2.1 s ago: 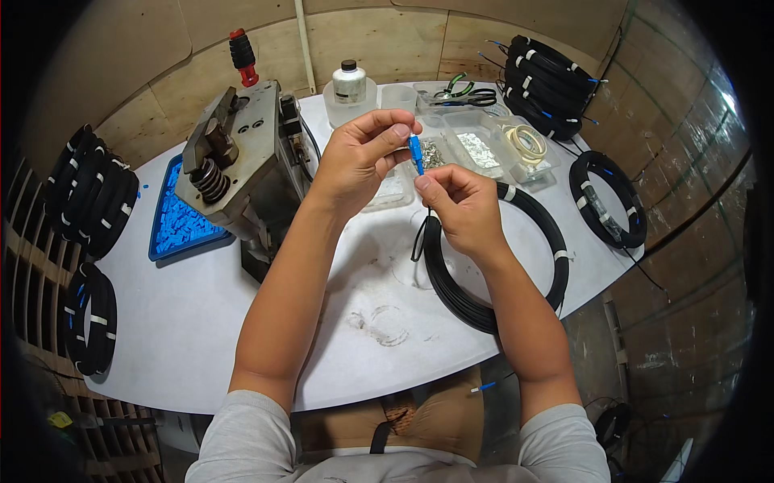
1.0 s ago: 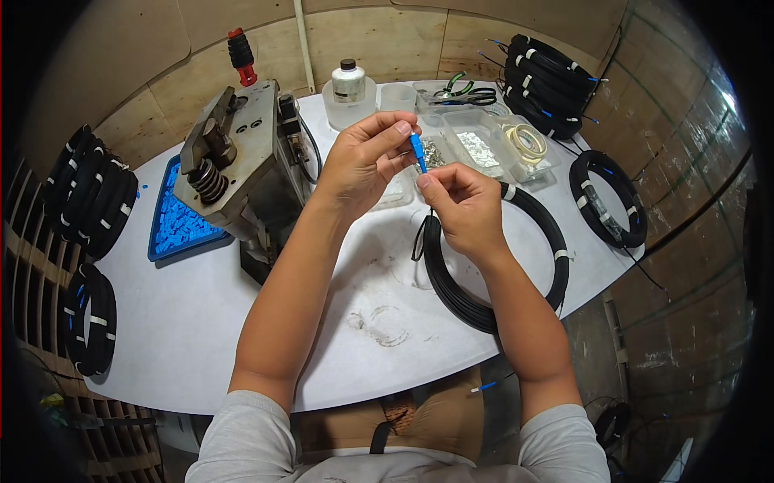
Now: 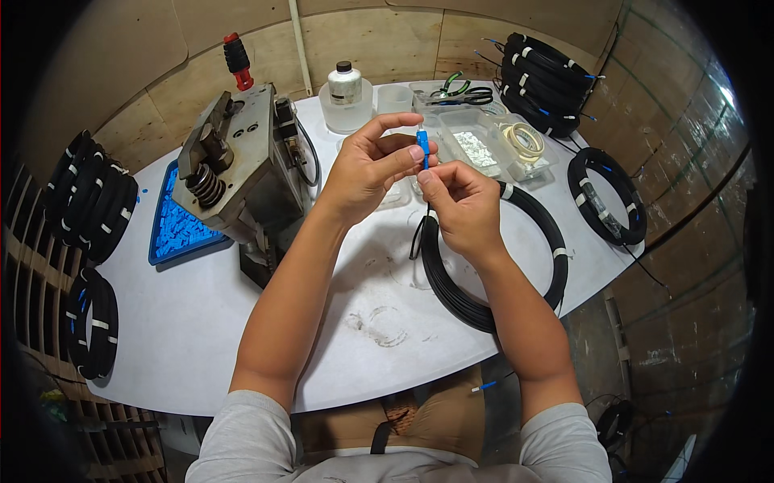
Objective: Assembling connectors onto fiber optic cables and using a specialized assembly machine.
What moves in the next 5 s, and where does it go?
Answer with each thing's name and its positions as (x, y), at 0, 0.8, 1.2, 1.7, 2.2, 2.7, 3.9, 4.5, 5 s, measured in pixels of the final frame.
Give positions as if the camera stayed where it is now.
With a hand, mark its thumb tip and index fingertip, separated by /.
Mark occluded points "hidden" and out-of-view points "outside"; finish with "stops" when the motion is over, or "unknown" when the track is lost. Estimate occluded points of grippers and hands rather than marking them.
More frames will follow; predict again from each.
left hand: (417, 152)/(417, 118) (419, 150)/(415, 110) (418, 149)/(415, 113) (413, 144)/(416, 113) (417, 148)/(418, 114) (417, 149)/(424, 134) (424, 153)/(428, 154) stops

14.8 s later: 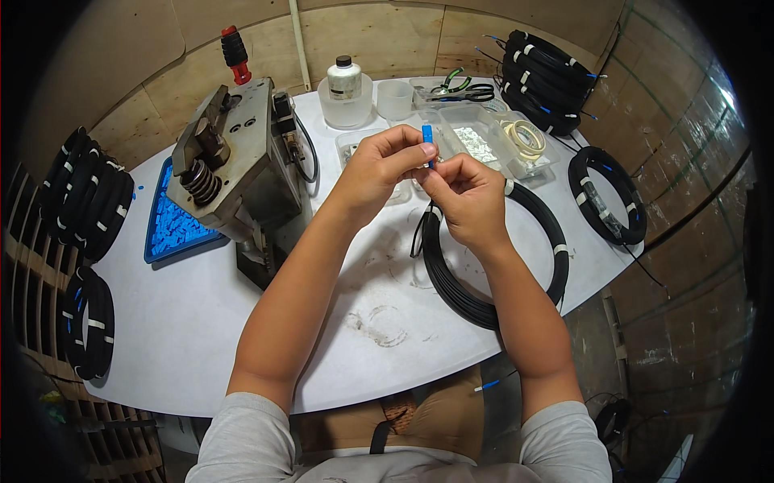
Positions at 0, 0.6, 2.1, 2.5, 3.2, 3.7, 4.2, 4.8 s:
coiled black fiber optic cable with blue connectors: (493, 252) (494, 251) (503, 259) (547, 245) (539, 215) (542, 212) (538, 201) (541, 197)
left hand: (429, 147)/(430, 151) (433, 155)/(427, 159) (476, 311)/(461, 275) (591, 284)/(537, 241) (536, 166)/(537, 147) (537, 159)/(536, 146) (516, 146)/(520, 115) (522, 133)/(524, 112)
right hand: (420, 175)/(429, 183) (421, 175)/(423, 180) (508, 304)/(509, 279) (570, 258)/(582, 251) (568, 172)/(562, 161) (578, 175)/(577, 161) (579, 169)/(591, 151) (570, 162)/(582, 133)

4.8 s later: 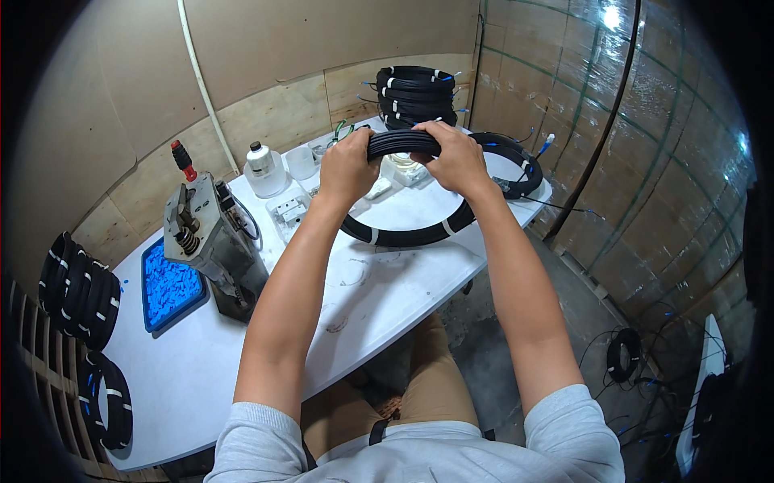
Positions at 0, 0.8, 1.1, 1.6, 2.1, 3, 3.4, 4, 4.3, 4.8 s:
coiled black fiber optic cable with blue connectors: (405, 188) (397, 191) (387, 188) (387, 189) (396, 207) (404, 256) (405, 272) stops
left hand: (375, 153)/(371, 139) (383, 154)/(373, 146) (367, 153)/(358, 147) (351, 157)/(345, 150) (345, 189)/(334, 191) (347, 245)/(333, 243) (353, 255)/(343, 246) (351, 251)/(346, 245) (349, 248)/(345, 241) (355, 243)/(343, 239)
right hand: (415, 155)/(416, 132) (417, 156)/(413, 142) (424, 182)/(435, 161) (438, 192)/(471, 161) (431, 166)/(439, 165) (435, 216)/(439, 200) (428, 230)/(432, 217) (415, 225)/(409, 205) (403, 223)/(396, 202) (358, 215)/(354, 214)

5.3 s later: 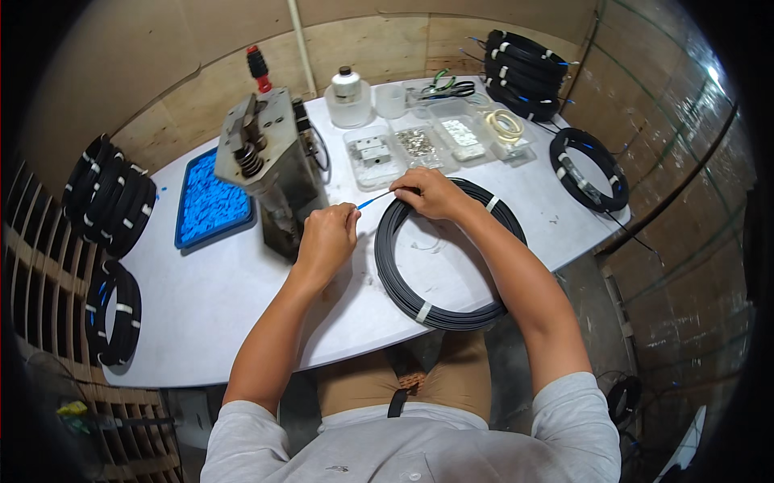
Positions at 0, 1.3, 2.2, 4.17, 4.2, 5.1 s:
coiled black fiber optic cable with blue connectors: (451, 252) (419, 269) stops
left hand: (355, 214)/(351, 211) (289, 241)/(290, 237) stops
right hand: (394, 197)/(389, 190) (324, 236)/(314, 228) (326, 234)/(318, 226) stops

